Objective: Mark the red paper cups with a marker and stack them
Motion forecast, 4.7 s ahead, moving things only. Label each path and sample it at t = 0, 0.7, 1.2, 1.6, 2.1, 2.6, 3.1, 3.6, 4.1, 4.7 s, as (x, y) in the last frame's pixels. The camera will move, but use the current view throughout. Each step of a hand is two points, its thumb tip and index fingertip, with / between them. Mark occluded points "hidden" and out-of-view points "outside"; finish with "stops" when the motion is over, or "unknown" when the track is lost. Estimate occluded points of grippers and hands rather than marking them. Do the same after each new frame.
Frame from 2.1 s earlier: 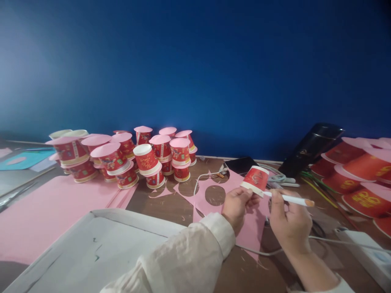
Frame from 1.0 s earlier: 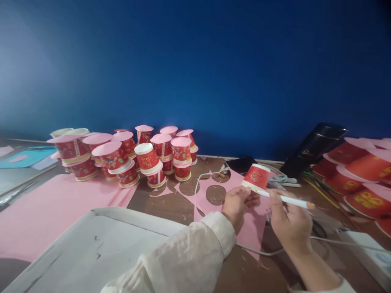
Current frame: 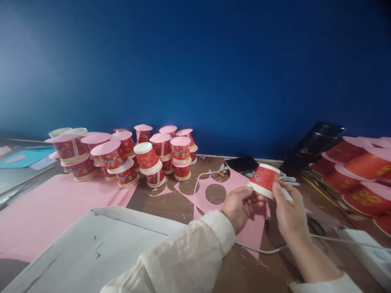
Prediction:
red paper cup: (265, 180) (255, 177) (253, 176) (256, 177) (255, 176) (257, 179) (255, 177) (257, 179) stops
white marker with orange end: (286, 195) (290, 196) (281, 200) (278, 201) (284, 200) (283, 199) (284, 199) (286, 199) (290, 198) (287, 199)
right hand: (275, 183)/(276, 182) (279, 192)/(280, 178) (268, 193)/(263, 188) (265, 193)/(260, 188) (269, 193)/(264, 189) (268, 192)/(265, 189) (270, 192)/(267, 189) (272, 193)/(267, 190) (276, 192)/(271, 190) (272, 194)/(267, 191)

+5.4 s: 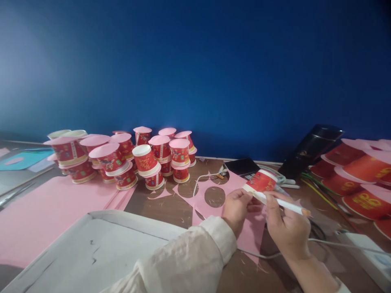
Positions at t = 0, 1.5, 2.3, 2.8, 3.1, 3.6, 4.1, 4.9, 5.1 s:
red paper cup: (261, 184) (256, 182) (259, 179) (264, 184) (266, 184) (267, 182) (254, 175) (250, 176) (251, 176)
white marker with orange end: (283, 203) (279, 203) (293, 200) (288, 200) (289, 202) (289, 206) (290, 211) (276, 205) (278, 205)
left hand: (257, 190)/(252, 199) (257, 188)/(251, 195) (247, 187)/(248, 190) (253, 191)/(252, 193) (253, 188)/(254, 193) (265, 196)/(264, 198) (258, 188)/(257, 190) stops
right hand: (270, 197)/(266, 193) (268, 198)/(261, 195) (284, 189)/(280, 184) (275, 188)/(270, 186) unknown

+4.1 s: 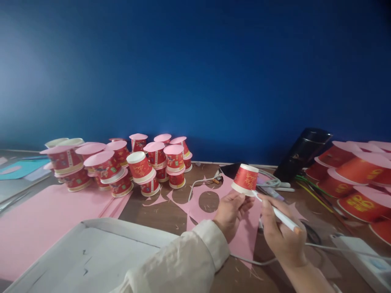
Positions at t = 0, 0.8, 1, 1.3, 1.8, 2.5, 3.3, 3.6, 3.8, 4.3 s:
white marker with orange end: (280, 215) (267, 209) (268, 209) (267, 209) (267, 207) (269, 207) (268, 208) (266, 208) (266, 208) (277, 209)
left hand: (249, 193)/(249, 194) (248, 193)/(248, 197) (247, 193)/(248, 197) (246, 192)/(247, 197) (247, 193)/(247, 199) (247, 193)/(246, 198) (251, 196)/(251, 203) (251, 197)/(252, 205) (251, 198)/(252, 206) (247, 194)/(249, 196)
right hand: (263, 204)/(259, 196) (256, 202)/(252, 195) (256, 201)/(253, 194) (256, 201)/(252, 195) (256, 200)/(253, 196) (257, 200)/(254, 197) (256, 201)/(252, 196) (255, 201)/(251, 197) (255, 202)/(251, 197) (265, 200)/(260, 194)

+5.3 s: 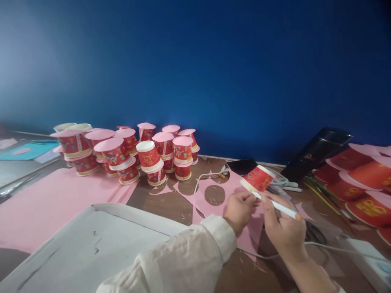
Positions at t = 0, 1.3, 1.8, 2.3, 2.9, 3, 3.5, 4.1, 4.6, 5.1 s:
white marker with orange end: (278, 206) (279, 204) (290, 206) (289, 207) (281, 204) (281, 204) (277, 204) (286, 203) (281, 203) (288, 205)
left hand: (259, 195)/(260, 201) (258, 189)/(258, 196) (256, 187)/(253, 194) (252, 186)/(251, 189) (254, 187)/(253, 190) (254, 187)/(253, 190) (256, 188)/(254, 190) (251, 187)/(254, 188) stops
right hand: (266, 199)/(261, 194) (267, 197)/(263, 192) (276, 198)/(272, 189) (275, 199)/(270, 191) (270, 198)/(264, 192) (268, 197)/(263, 192) (267, 198)/(262, 193) (275, 197)/(269, 191) (270, 197)/(265, 192) (274, 197)/(267, 191)

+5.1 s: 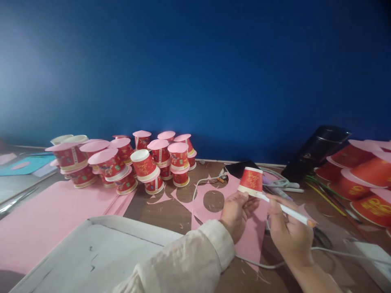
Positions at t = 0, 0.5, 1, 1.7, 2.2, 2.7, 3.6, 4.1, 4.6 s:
red paper cup: (251, 181) (248, 181) (248, 181) (249, 182) (251, 183) (251, 184) (268, 192) (274, 193) (259, 180)
white marker with orange end: (287, 210) (279, 207) (292, 210) (284, 209) (289, 210) (285, 209) hidden hidden (307, 208)
left hand: (250, 190)/(253, 192) (250, 191)/(251, 194) (248, 190)/(250, 192) (248, 193)/(251, 193) (248, 193)/(251, 195) (246, 193)/(251, 197) (248, 197)/(254, 197) (255, 196)/(258, 198) (251, 191)/(255, 195)

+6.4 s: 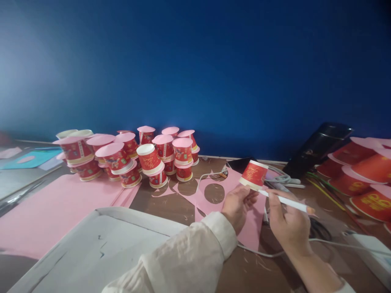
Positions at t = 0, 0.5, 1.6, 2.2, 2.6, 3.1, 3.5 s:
red paper cup: (254, 175) (255, 177) (253, 174) (267, 180) (266, 180) (253, 192) (246, 196)
white marker with orange end: (287, 202) (287, 202) (290, 201) (290, 201) (297, 202) (281, 201) (276, 201)
left hand: (252, 185)/(254, 186) (251, 186)/(254, 188) (250, 183)/(254, 187) (265, 189)/(267, 193) (260, 191)/(253, 187) (271, 198)/(246, 155) (243, 203)/(240, 169)
right hand: (271, 195)/(267, 191) (272, 196)/(267, 191) (278, 191)/(273, 183) (277, 188)/(274, 186) (281, 188)/(278, 185) (266, 190)/(259, 189) (263, 192)/(256, 191)

